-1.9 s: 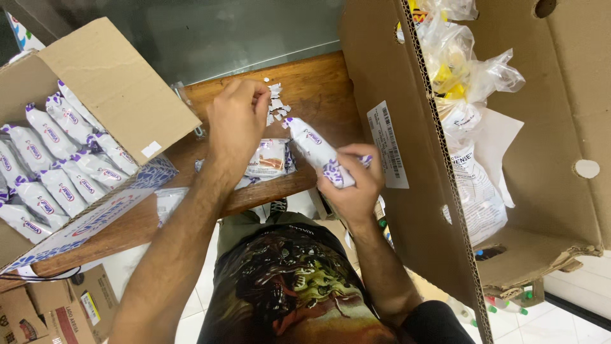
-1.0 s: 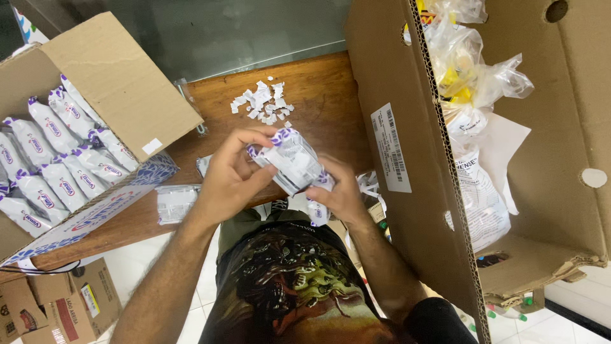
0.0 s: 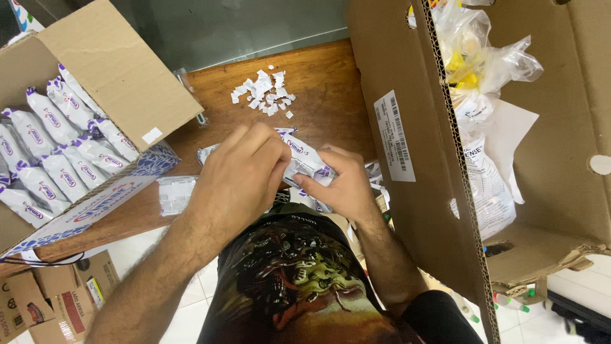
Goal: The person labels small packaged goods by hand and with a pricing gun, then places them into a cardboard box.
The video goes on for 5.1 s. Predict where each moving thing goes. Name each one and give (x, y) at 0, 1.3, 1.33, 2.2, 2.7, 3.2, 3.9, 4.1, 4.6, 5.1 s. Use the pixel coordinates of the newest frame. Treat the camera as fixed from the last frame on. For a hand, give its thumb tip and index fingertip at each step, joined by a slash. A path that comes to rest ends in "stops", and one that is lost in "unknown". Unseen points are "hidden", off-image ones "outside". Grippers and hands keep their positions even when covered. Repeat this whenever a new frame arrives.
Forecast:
left hand: (281, 159)/(281, 162) (290, 165)/(291, 163) (291, 166)/(292, 163) (294, 176)/(288, 168) (290, 168)/(280, 177) (293, 176)/(294, 151) (252, 95)/(271, 75) (250, 85)/(267, 63) (262, 88)/(269, 72) (269, 89)/(269, 91)
right hand: (299, 178)/(308, 171) (302, 172)/(309, 176) (302, 171)/(308, 176) (304, 171)/(309, 174) (306, 173)/(313, 175) (305, 176)/(307, 174) (320, 167)/(318, 156) (321, 165)/(319, 150) (314, 168)/(314, 150) (314, 170)/(313, 154)

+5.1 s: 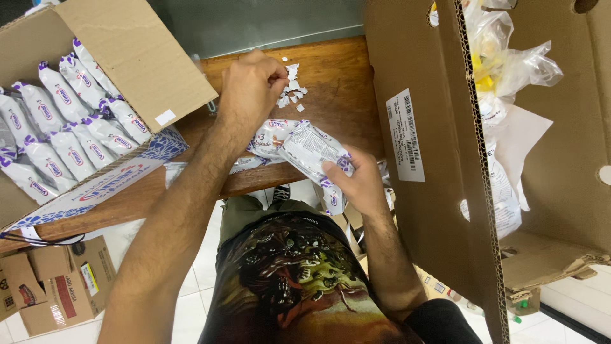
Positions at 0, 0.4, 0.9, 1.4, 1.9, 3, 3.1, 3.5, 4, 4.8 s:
white and purple snack packets (pair): (315, 155) (310, 157) (311, 157) (306, 158) (296, 161) (289, 158) (289, 160) (299, 161) (331, 141) (340, 156)
left hand: (283, 80)/(283, 81) (278, 82)/(287, 77) (278, 83)/(285, 81) (279, 90)/(288, 90) (269, 167)/(293, 125) (285, 196)/(264, 141) (283, 182)/(274, 155) (280, 173)/(280, 162) (224, 156)/(222, 152) (280, 74)/(295, 69)
right hand: (324, 163)/(323, 148) (318, 165)/(317, 149) (320, 166)/(318, 150) (313, 170)/(314, 163) (302, 166)/(305, 163) (309, 149)/(310, 122) (310, 156)/(314, 119) (298, 180)/(310, 121) (332, 151)/(358, 109) (339, 172)/(367, 122)

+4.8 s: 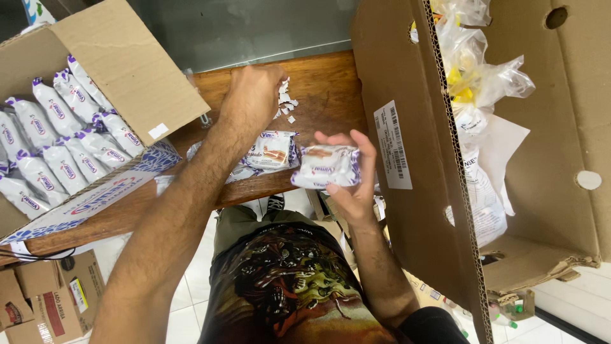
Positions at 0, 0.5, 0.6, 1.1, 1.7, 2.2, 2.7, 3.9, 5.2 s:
white and purple snack packets (pair): (327, 166) (332, 178) (331, 178) (326, 182) (329, 184) (325, 186) (327, 179) (317, 174) (317, 178)
left hand: (269, 88)/(283, 83) (271, 95)/(290, 87) (294, 122)/(310, 120) (314, 170)/(322, 172) (319, 196)/(321, 190) (313, 191)/(312, 186) (314, 179)/(317, 169) (303, 179)/(304, 180) (294, 175)/(296, 178)
right hand: (326, 183)/(351, 134) (340, 193)/(342, 145) (345, 195)/(344, 132) (338, 191)/(323, 134) (335, 197)/(320, 140) (332, 199)/(307, 145) (335, 191)/(306, 133) (336, 177)/(295, 131) (335, 181)/(298, 137)

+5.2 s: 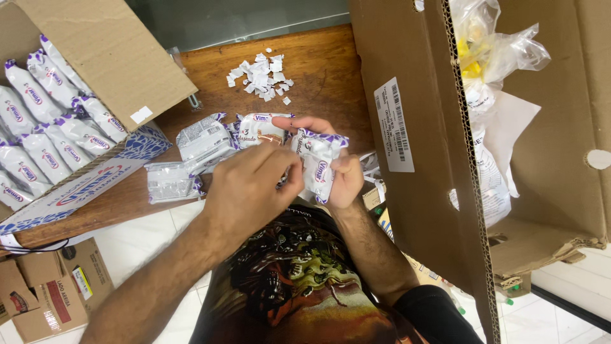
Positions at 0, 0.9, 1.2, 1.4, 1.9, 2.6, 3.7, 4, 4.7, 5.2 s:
white and purple snack packets (pair): (315, 162) (312, 160) (313, 159) (310, 158) (301, 164) (318, 149) (329, 147) (328, 147) (315, 144) (282, 150)
left hand: (290, 160)/(292, 163) (308, 168)/(300, 169) (290, 155)/(292, 157) (300, 173)/(304, 166) (293, 170)/(291, 171) (247, 108)/(246, 112) (255, 60)/(274, 56) (258, 67)/(269, 59) (289, 113)/(304, 73) (278, 173)/(281, 118)
right hand: (334, 165)/(294, 119) (330, 163)/(290, 120) (330, 161)/(287, 118) (327, 160)/(284, 116) (318, 165)/(274, 126) (337, 153)/(299, 110) (347, 145)/(322, 109) (346, 147)/(320, 109) (334, 139)/(309, 97) (306, 119)/(286, 126)

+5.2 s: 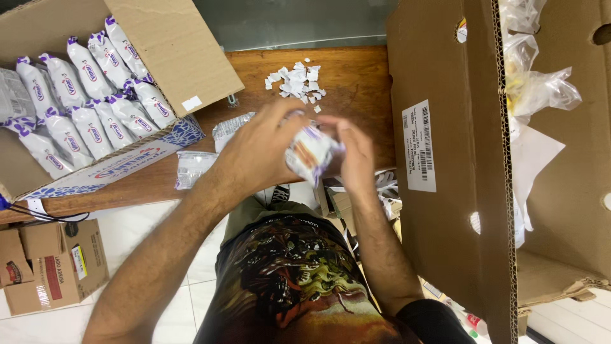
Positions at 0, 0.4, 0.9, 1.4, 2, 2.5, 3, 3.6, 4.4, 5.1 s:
white and purple snack packets (pair): (311, 153) (299, 131) (295, 126) stops
blue pricing gun: hidden hidden outside outside outside outside (56, 211) (342, 198) (297, 236) (245, 247)
white and purple snack packet: (194, 169) (194, 169) (194, 169) (194, 169) (194, 169) (194, 169) (194, 169) (194, 169) (200, 205) (127, 182)
left hand: (306, 174)/(319, 122) (305, 157)/(279, 107) (181, 185)/(170, 180) outside outside outside (104, 283)/(83, 247) (201, 250)/(208, 245) (185, 201)/(202, 171) (89, 185)/(128, 149)
right hand: (339, 127)/(316, 131) (321, 149)/(322, 121) (334, 150)/(327, 137) (182, 224)/(174, 214) (63, 265)/(51, 256) outside (43, 332)/(79, 256) (299, 241)/(300, 231) (283, 268)/(274, 237) (257, 276)/(244, 259)

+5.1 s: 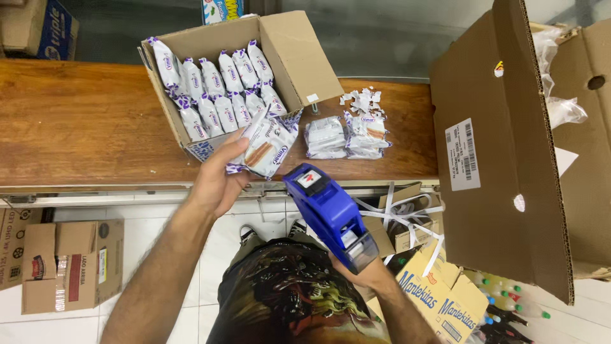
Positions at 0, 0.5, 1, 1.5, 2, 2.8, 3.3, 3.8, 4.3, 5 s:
blue pricing gun: (329, 215) (350, 192) (350, 182) (361, 176) (375, 174) (409, 183) (351, 186) (370, 189) (327, 176) (370, 184)
white and purple snack packet: (266, 145) (217, 101) (219, 67) (205, 81) (202, 81) (197, 59) stops
white and purple snack packet: (325, 134) (325, 134) (325, 134) (325, 134) (325, 134) (330, 138) (314, 140) (287, 112) (291, 117) (289, 128)
left hand: (247, 141)/(263, 126) (217, 101)/(207, 80) (210, 77)/(222, 40) (181, 75)/(216, 75) (178, 83)/(189, 92) (324, 158)/(333, 122) (312, 129)/(323, 131) (283, 104)/(293, 102) (290, 102)/(302, 103) (284, 108)/(291, 106)
right hand: (332, 245)/(322, 229) (326, 238)/(319, 224) (327, 228)/(317, 217) (333, 224)/(323, 213) (345, 222)/(334, 212) (350, 218)/(355, 209) (342, 235)/(339, 237) (346, 231)/(336, 218) (332, 224)/(333, 218) (332, 228)/(321, 210)

